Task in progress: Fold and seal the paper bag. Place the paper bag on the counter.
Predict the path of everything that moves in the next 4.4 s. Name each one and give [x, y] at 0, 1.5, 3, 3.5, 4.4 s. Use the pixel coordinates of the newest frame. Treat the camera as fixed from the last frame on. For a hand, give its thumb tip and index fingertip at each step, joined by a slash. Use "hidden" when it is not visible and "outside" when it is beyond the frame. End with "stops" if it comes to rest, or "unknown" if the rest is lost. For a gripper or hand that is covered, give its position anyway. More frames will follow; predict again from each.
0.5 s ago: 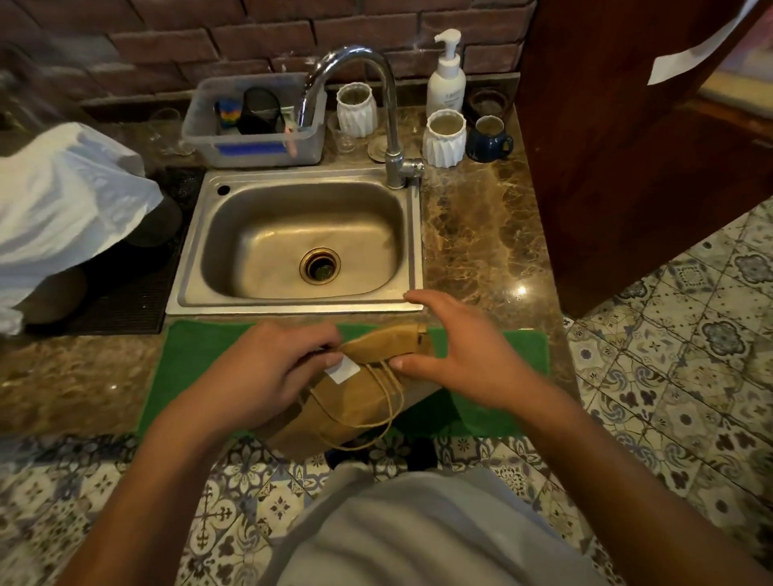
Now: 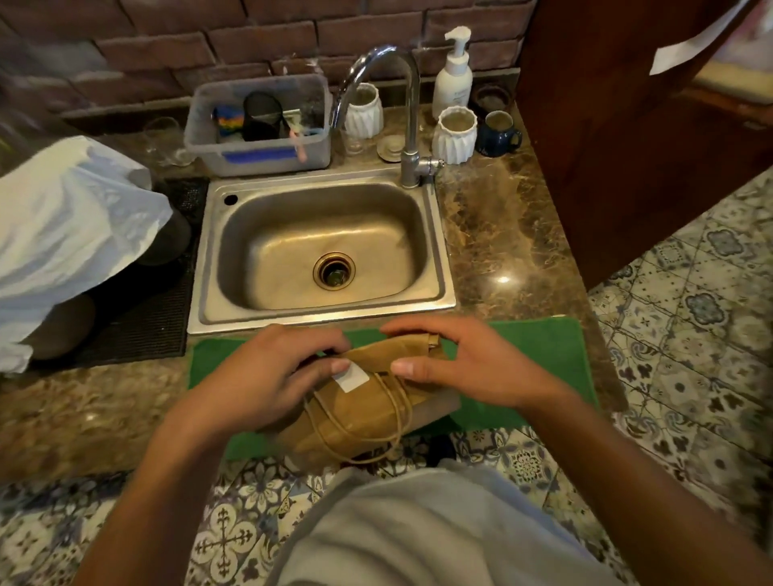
brown paper bag with handles: [362, 402] outside hidden hidden hidden
left hand: [349, 362]/[348, 362] outside unknown
right hand: [401, 370]/[384, 335] outside unknown

